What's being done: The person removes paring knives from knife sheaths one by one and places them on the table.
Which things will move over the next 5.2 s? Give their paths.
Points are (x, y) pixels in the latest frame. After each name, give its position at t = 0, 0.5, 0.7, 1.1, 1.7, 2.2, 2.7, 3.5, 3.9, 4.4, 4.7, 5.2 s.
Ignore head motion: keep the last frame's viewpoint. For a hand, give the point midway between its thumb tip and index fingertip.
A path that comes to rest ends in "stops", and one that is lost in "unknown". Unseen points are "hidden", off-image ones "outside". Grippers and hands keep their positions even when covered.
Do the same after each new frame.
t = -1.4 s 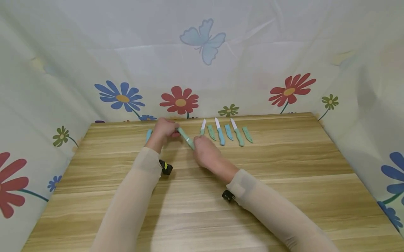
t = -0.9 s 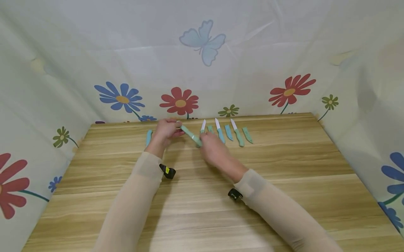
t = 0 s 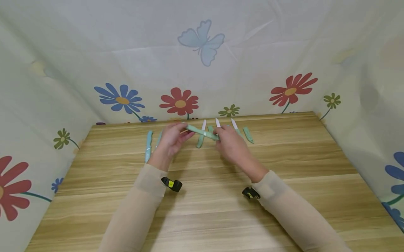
green-handled paring knife: (203, 133) (208, 132) (209, 133) (211, 134) stops
green knife sheath: (213, 137) (219, 134) (220, 134) stops
left hand: (184, 124) (189, 126) (189, 128) (190, 132) (192, 133) (192, 133) (191, 132) (198, 132) (202, 135) stops
right hand: (212, 138) (218, 135) (220, 134) (222, 133) (226, 133) (226, 134) (225, 133) stops

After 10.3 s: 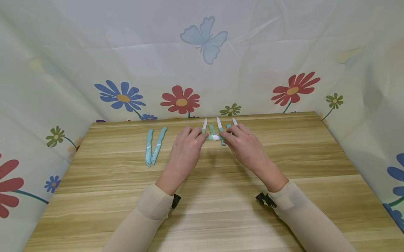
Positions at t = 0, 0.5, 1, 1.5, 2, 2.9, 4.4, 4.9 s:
left hand: (202, 137) (200, 137) (199, 137) (199, 137) (198, 137) (196, 137) (194, 135) (192, 134)

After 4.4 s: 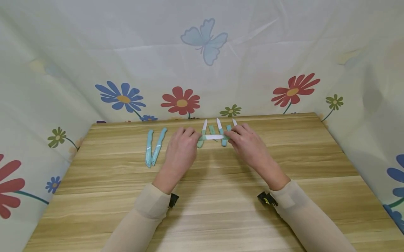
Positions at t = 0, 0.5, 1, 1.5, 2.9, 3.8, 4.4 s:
green-handled paring knife: (204, 137) (202, 136) (200, 135) (197, 133) (189, 130) (185, 129) (185, 131)
green knife sheath: (226, 137) (227, 136) (227, 136) (227, 136) (218, 132) (205, 127) (198, 124)
left hand: (194, 136) (192, 135) (190, 135) (189, 134) (183, 135) (180, 135) (180, 137)
right hand: (222, 138) (223, 137) (224, 137) (223, 137) (211, 133) (198, 129) (193, 124)

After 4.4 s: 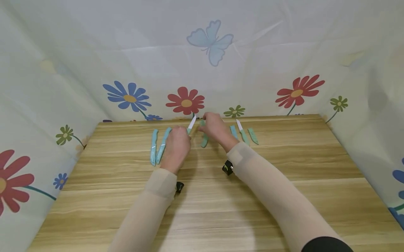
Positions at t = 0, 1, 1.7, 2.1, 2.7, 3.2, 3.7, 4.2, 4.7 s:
green knife sheath: (203, 124) (197, 132) hidden hidden (199, 137) stops
left hand: (184, 137) (182, 137) (184, 135) (184, 136) (184, 140) (185, 138) (184, 133) (172, 132) (166, 130)
right hand: (197, 124) (194, 129) (195, 128) (195, 128) (196, 130) (199, 127) (199, 133) (197, 142) (193, 149)

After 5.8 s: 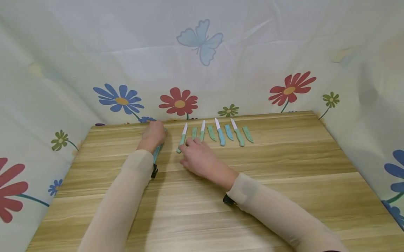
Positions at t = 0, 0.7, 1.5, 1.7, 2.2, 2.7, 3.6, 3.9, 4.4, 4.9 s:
blue paring knife with sheath: (158, 148) (164, 149) (167, 150) (167, 150) (170, 147) (175, 143) (192, 136) (197, 135) (204, 134) (210, 134)
left hand: (159, 132) (158, 137) (158, 140) (158, 139) (160, 137) (161, 129) (175, 126) (179, 125) (184, 127) (190, 132)
right hand: (177, 155) (171, 161) (171, 160) (172, 160) (173, 157) (180, 153) (196, 143) (203, 139) (210, 138) (217, 137)

